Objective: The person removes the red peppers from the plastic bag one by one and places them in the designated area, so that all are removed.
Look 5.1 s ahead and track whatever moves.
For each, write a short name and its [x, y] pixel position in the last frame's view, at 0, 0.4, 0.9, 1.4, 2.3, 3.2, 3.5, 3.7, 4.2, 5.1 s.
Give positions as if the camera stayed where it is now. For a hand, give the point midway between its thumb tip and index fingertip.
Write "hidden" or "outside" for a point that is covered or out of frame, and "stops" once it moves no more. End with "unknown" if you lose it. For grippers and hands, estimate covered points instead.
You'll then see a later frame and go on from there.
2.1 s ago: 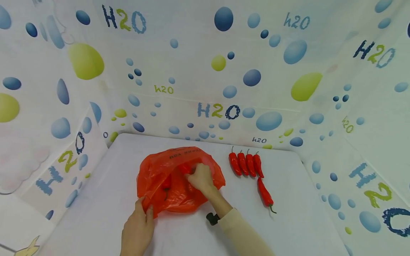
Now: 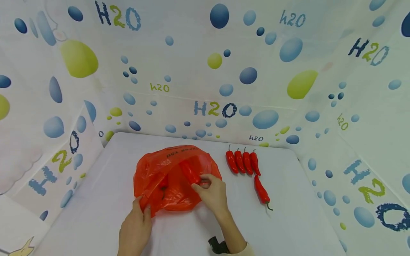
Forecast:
red chili pepper: [190, 174] [196, 174] [206, 174] [218, 174] [240, 180] [250, 186] [251, 189] stops
right hand: [191, 180] [195, 183] [204, 184] [216, 184] [237, 191] [247, 196] stops

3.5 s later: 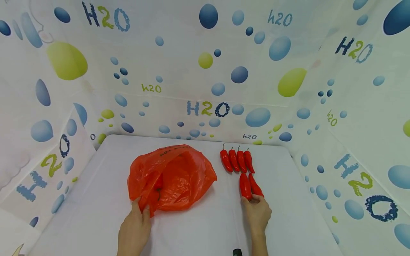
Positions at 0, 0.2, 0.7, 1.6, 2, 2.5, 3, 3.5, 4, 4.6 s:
right hand: [243, 196] [244, 197] [245, 196] [244, 195] [245, 191] [238, 180] [218, 172] [204, 171] [189, 174] [175, 177]

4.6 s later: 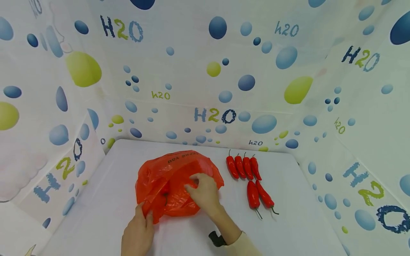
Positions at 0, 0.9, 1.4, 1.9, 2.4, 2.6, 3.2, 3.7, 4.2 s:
red chili pepper: [165, 188] [165, 188] [165, 188] [168, 186] [167, 186] [167, 186] [171, 184] [173, 184] [177, 184]
right hand: [182, 182] [168, 185] [162, 188] [159, 188] [159, 189] [161, 189] [167, 188] [169, 186] [173, 187]

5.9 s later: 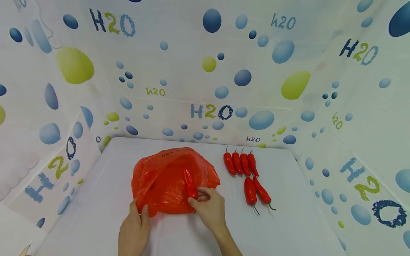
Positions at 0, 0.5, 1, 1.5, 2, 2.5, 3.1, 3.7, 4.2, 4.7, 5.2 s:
red chili pepper: [190, 184] [205, 182] [223, 181] [232, 185] [236, 186] [239, 188] [237, 188] [233, 188] stops
right hand: [188, 193] [200, 191] [216, 191] [225, 194] [231, 196] [235, 197] [235, 198] [230, 186] [207, 181] [185, 176] [172, 179]

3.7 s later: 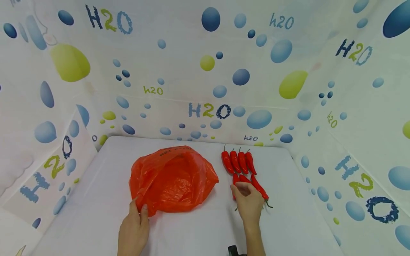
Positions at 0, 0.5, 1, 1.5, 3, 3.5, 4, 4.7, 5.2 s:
right hand: [228, 184] [206, 179] [184, 175] [171, 178] unknown

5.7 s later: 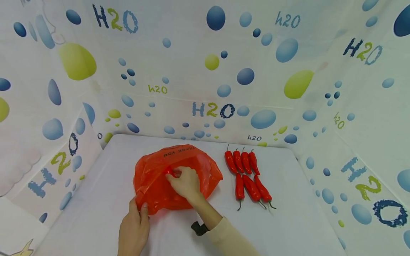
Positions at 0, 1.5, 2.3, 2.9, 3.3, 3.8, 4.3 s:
red chili pepper: [170, 172] [181, 175] [196, 171] [211, 172] [222, 173] [233, 178] [236, 183]
right hand: [165, 172] [177, 180] [193, 180] [207, 179] [218, 179] [228, 184] [232, 188]

